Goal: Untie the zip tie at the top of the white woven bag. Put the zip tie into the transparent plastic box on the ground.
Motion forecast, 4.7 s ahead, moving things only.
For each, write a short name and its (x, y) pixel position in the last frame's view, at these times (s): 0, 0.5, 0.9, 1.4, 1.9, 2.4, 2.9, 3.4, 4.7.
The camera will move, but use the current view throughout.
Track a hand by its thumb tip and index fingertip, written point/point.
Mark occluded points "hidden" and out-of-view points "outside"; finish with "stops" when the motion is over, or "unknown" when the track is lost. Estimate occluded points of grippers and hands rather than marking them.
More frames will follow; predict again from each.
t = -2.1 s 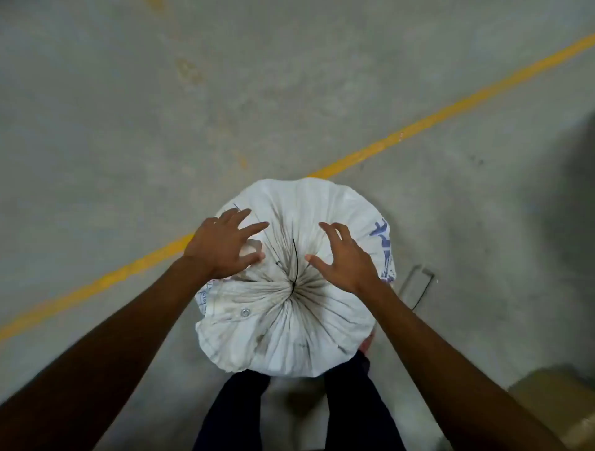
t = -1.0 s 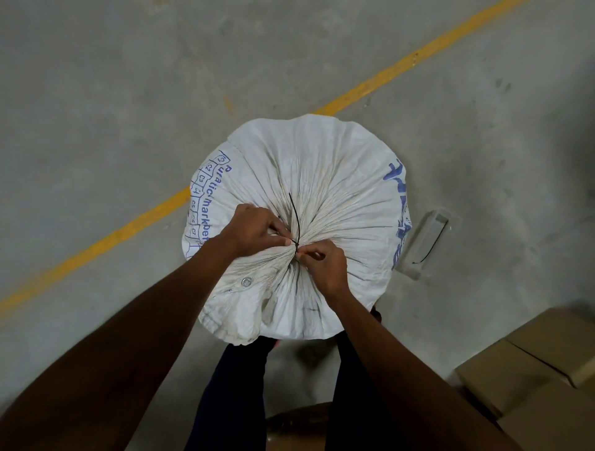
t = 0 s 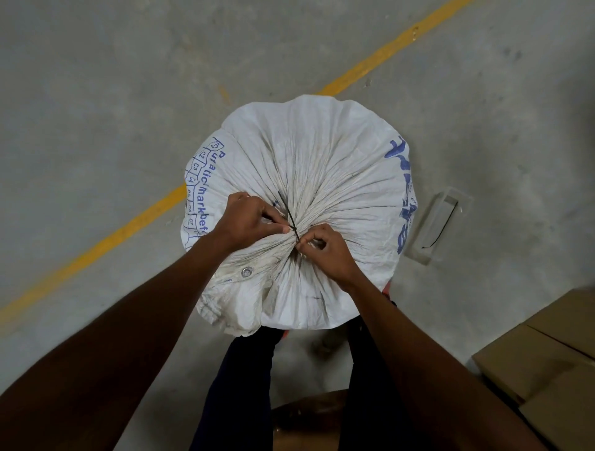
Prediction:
black zip tie: (296, 231) (300, 233) (302, 254) (298, 260) (294, 236) (303, 220) (316, 218) (320, 208) (484, 216)
white woven bag: (298, 214) (300, 215) (300, 214) (299, 214) (299, 213) (299, 213) (297, 213) (295, 199) (295, 199)
left hand: (292, 226)/(289, 223) (294, 226)/(291, 223) (292, 224)/(289, 221) (292, 224)/(289, 220) (288, 228)/(286, 221) (294, 224)/(290, 219) (301, 219)/(292, 220) (300, 209)/(295, 215) (475, 218)/(472, 218)
right hand: (298, 248)/(299, 248) (308, 245)/(310, 253) (317, 233)/(318, 257) (314, 213)/(318, 247) (296, 228)/(293, 219) (324, 220)/(322, 218) (353, 220)/(354, 219) (345, 222)/(341, 217) (484, 235)/(482, 237)

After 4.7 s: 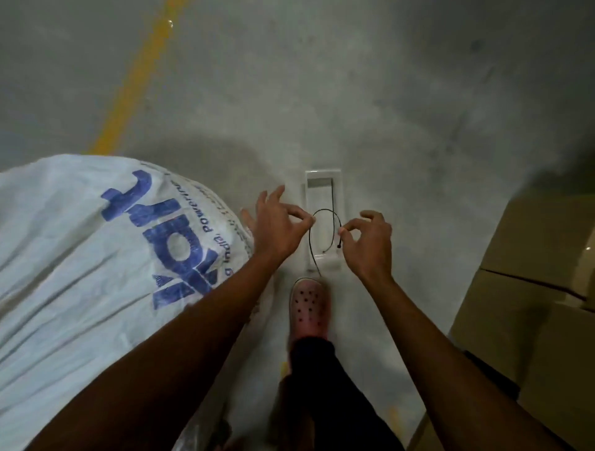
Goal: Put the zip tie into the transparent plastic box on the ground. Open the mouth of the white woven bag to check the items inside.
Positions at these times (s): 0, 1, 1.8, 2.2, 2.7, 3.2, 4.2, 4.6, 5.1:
black zip tie: (320, 212) (325, 205) hidden hidden outside hidden hidden hidden hidden
white woven bag: (116, 279) (116, 279) (116, 279) (116, 279) (116, 279) (153, 296) (143, 304) (148, 305) (151, 303)
left hand: (314, 217)/(309, 221) (317, 206)/(315, 197) (238, 247)/(224, 146) outside outside outside outside outside outside
right hand: (341, 230)/(341, 233) (333, 226)/(335, 222) (266, 249)/(280, 155) outside outside outside outside outside outside

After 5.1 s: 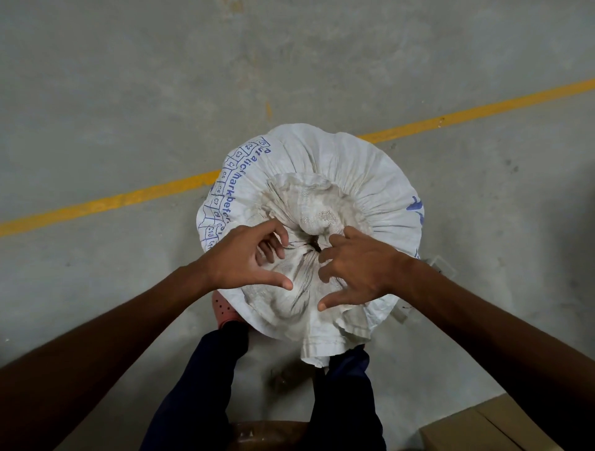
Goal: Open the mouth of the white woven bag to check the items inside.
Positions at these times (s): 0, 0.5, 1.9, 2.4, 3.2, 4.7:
white woven bag: (310, 240) (310, 236) (306, 238) (311, 241) (321, 237) (328, 234)
left hand: (292, 287)/(285, 245) (310, 290)/(314, 238) (307, 296)/(301, 273) (306, 295)/(274, 287) (293, 284)/(293, 259) (301, 225)/(299, 196)
right hand: (319, 305)/(329, 278) (339, 285)/(337, 250) (340, 302)/(350, 278) (354, 305)/(335, 287) (368, 294)/(368, 266) (385, 208)/(408, 171)

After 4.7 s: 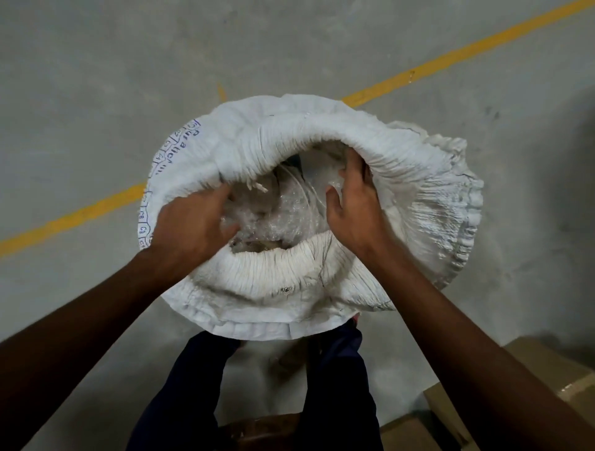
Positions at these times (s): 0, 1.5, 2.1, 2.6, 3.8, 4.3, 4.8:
white woven bag: (297, 219) (271, 217) (271, 222) (272, 231) (273, 216) (269, 207) (270, 207)
left hand: (241, 223)/(233, 191) (255, 284)/(219, 281) (239, 319)/(226, 295) (237, 343)/(229, 315) (243, 196)/(237, 130) (243, 194)/(222, 120) (247, 191)/(224, 119)
right hand: (331, 190)/(350, 143) (312, 287)/(305, 268) (309, 306)/(305, 286) (316, 335)/(310, 310) (331, 205)/(331, 149) (330, 193)/(335, 126) (319, 185)/(331, 123)

